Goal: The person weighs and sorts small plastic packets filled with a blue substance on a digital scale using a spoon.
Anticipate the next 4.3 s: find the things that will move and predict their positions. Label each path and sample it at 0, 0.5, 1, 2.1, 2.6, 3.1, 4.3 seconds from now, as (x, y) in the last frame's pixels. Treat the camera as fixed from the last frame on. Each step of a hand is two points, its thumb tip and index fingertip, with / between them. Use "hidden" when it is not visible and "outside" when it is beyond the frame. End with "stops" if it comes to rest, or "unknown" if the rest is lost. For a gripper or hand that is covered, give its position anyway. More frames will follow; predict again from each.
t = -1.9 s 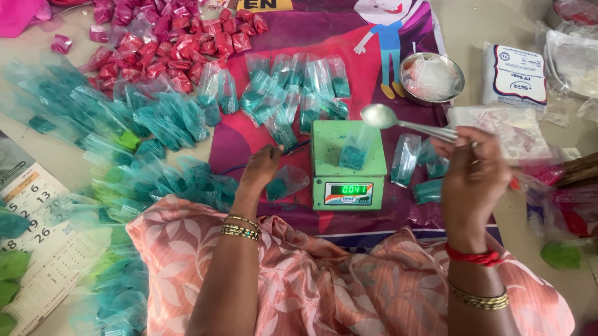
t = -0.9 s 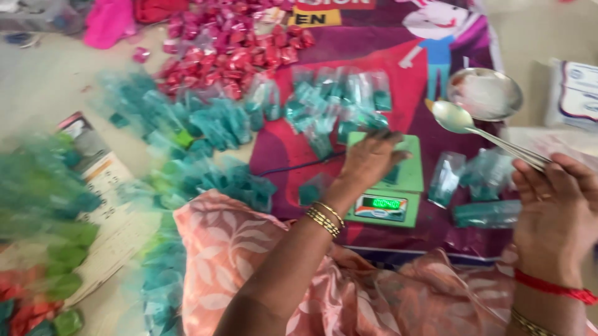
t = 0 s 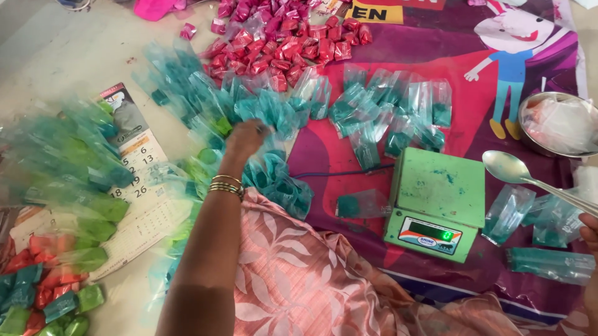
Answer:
steel spoon: hidden hidden hidden (535, 193) (540, 190) (542, 192) (555, 190)
clear packet of teal powder: hidden hidden (229, 116) (341, 165) (344, 164) (352, 157) (424, 148)
left hand: (259, 125)/(259, 126) (224, 148)/(220, 143) (231, 124)/(227, 123) (341, 161)/(336, 142) (338, 160)/(343, 150) (337, 143)/(333, 140) (402, 133)/(400, 131)

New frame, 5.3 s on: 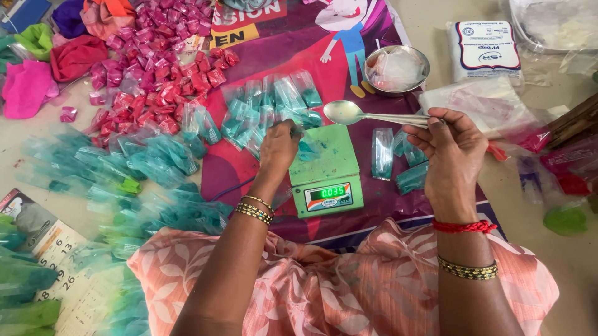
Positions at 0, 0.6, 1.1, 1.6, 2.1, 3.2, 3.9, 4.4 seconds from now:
steel spoon: (378, 117) (356, 133) (298, 183) (287, 195) (293, 194) (287, 181) (309, 193) (342, 168)
open packet of teal powder: (277, 201) (277, 201) (278, 210) (287, 200) (286, 200) (280, 182) (296, 189) (296, 178)
left hand: (302, 134)/(295, 129) (283, 155)/(276, 149) (279, 196)/(283, 188) (286, 199)/(291, 183) (284, 188)/(288, 176) (265, 175)/(271, 175) (279, 178)/(284, 175) (283, 176)/(293, 174)
right hand: (435, 119)/(431, 113) (413, 127)/(408, 122) (321, 179)/(317, 172) (295, 202)/(289, 193) (303, 196)/(298, 193) (308, 182)/(303, 175) (342, 193)/(337, 189) (389, 178)/(384, 173)

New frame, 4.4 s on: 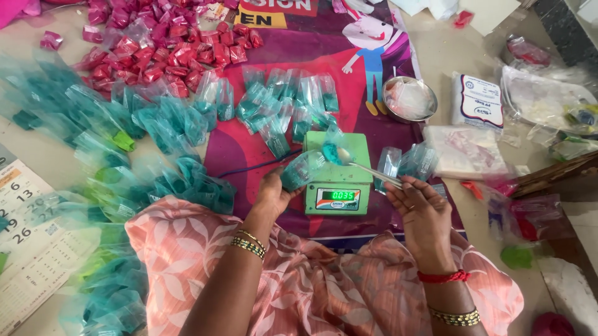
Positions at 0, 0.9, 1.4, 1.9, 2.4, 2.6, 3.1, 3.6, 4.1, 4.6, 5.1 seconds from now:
steel spoon: (366, 169) (376, 149) (372, 145) (384, 142) (393, 147) (391, 146) (388, 148) (387, 157) (383, 161) (379, 166) (381, 170)
clear packet of teal powder: (334, 147) (334, 147) (334, 147) (334, 147) (334, 147) (334, 147) (334, 147) (299, 143) (79, 123) hidden hidden
open packet of teal powder: (302, 171) (317, 179) (316, 176) (300, 169) (284, 184) (274, 198) (273, 217) stops
clear packet of teal powder: hidden hidden hidden (215, 141) (215, 141) (215, 141) (215, 141) (215, 141) (215, 141) (217, 157) (220, 158)
left hand: (282, 166)/(290, 166) (305, 169)/(313, 171) (303, 168)/(312, 170) (284, 161)/(292, 162) (271, 171)/(275, 174) (266, 180)/(267, 185) (296, 159)/(288, 136) (285, 131)/(285, 123) (81, 131)/(81, 129) (223, 135)/(213, 124) (224, 142)/(215, 137)
right hand: (409, 185)/(404, 180) (418, 163)/(413, 158) (408, 158)/(403, 152) (424, 162)/(422, 155) (436, 167)/(436, 161) (436, 167)/(436, 160) (433, 169)/(433, 163) (428, 178)/(429, 174) (428, 179)/(428, 177) (424, 182)/(424, 180) (424, 180)/(422, 174)

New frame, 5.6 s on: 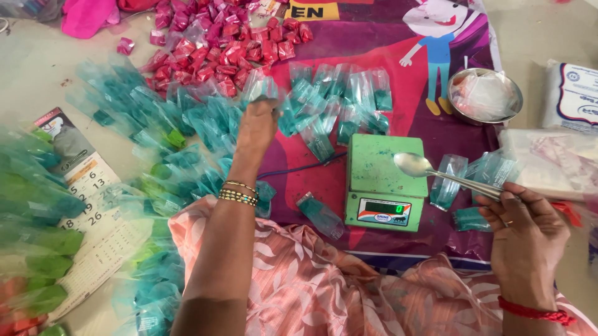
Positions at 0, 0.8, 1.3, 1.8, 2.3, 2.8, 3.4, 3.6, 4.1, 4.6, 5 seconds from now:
steel spoon: (447, 175) (448, 176) (446, 177) (448, 173) (467, 165) (475, 166) (478, 157) stops
clear packet of teal powder: (266, 101) (292, 148) (289, 130) (325, 140) (396, 167) (392, 163) (392, 163) (400, 160) (399, 158) (392, 157) (392, 157)
left hand: (278, 112)/(279, 111) (290, 144)/(290, 138) (285, 128)/(287, 123) (330, 130)/(326, 125) (395, 168)/(397, 151) (386, 160)/(391, 138) (370, 152)/(371, 132) (401, 171)/(405, 144) (407, 171)/(409, 150) (377, 141)/(377, 121) (379, 145)/(379, 127)
right hand: (509, 196)/(505, 191) (513, 194)/(509, 190) (512, 196)/(510, 191) (515, 194)/(514, 186) (531, 194)/(530, 189) (540, 193)/(541, 186) (543, 187)/(544, 181) stops

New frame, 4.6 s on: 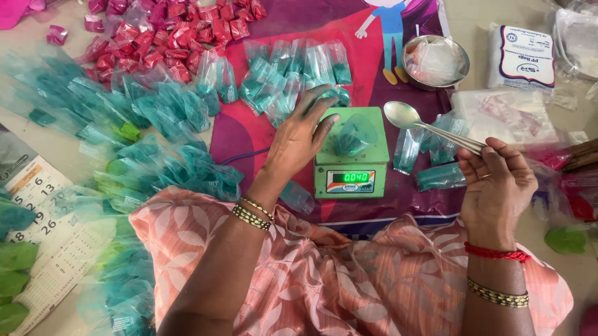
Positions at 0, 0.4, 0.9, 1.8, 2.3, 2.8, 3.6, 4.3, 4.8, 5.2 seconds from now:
steel spoon: (432, 129) (431, 128) (429, 128) (342, 194) (316, 187) (326, 189) (333, 187) (363, 186) (416, 136) (391, 151)
open packet of teal powder: (295, 196) (295, 196) (295, 196) (298, 187) (299, 182) (299, 181) (297, 178) (294, 180) (294, 184) (290, 187)
left hand: (336, 119)/(334, 98) (339, 124)/(337, 105) (340, 126)/(339, 106) (280, 168)/(283, 166) (281, 166)/(284, 162) (281, 163)/(284, 160) (279, 158)/(282, 158) (278, 155)/(280, 155) (278, 158)/(281, 157) (276, 162)/(280, 160)
right hand: (489, 149)/(490, 143) (488, 148)/(490, 142) (487, 148)/(487, 141) (366, 193)/(359, 186) (336, 194)/(334, 186) (344, 195)/(339, 187) (361, 196)/(357, 192) (411, 208)/(406, 200) (454, 170)/(453, 155) (421, 177)/(417, 162)

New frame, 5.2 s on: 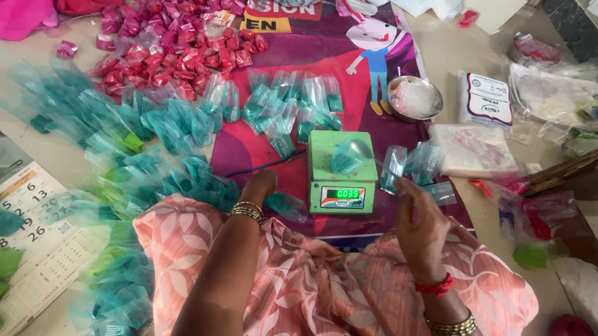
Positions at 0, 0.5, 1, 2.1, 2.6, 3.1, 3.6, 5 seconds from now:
steel spoon: (383, 170) (435, 145) (429, 159) (414, 166) (408, 172) stops
clear packet of teal powder: (349, 157) (349, 157) (352, 161) (209, 160) hidden hidden hidden hidden
clear packet of teal powder: hidden hidden hidden hidden hidden (135, 127) (138, 120) (266, 151)
left hand: (269, 182)/(273, 181) (270, 178)/(274, 171) (351, 158)/(348, 140) (248, 154)/(249, 150) (211, 176)/(203, 166) (167, 131)/(164, 129) (149, 133)/(154, 133) (261, 148)/(261, 144)
right hand: (408, 193)/(405, 180) (474, 181)/(474, 174) (468, 189)/(470, 184) (454, 194)/(456, 191) (449, 201)/(449, 197) (450, 202)/(446, 199) (445, 198)/(445, 197) (448, 196)/(446, 192)

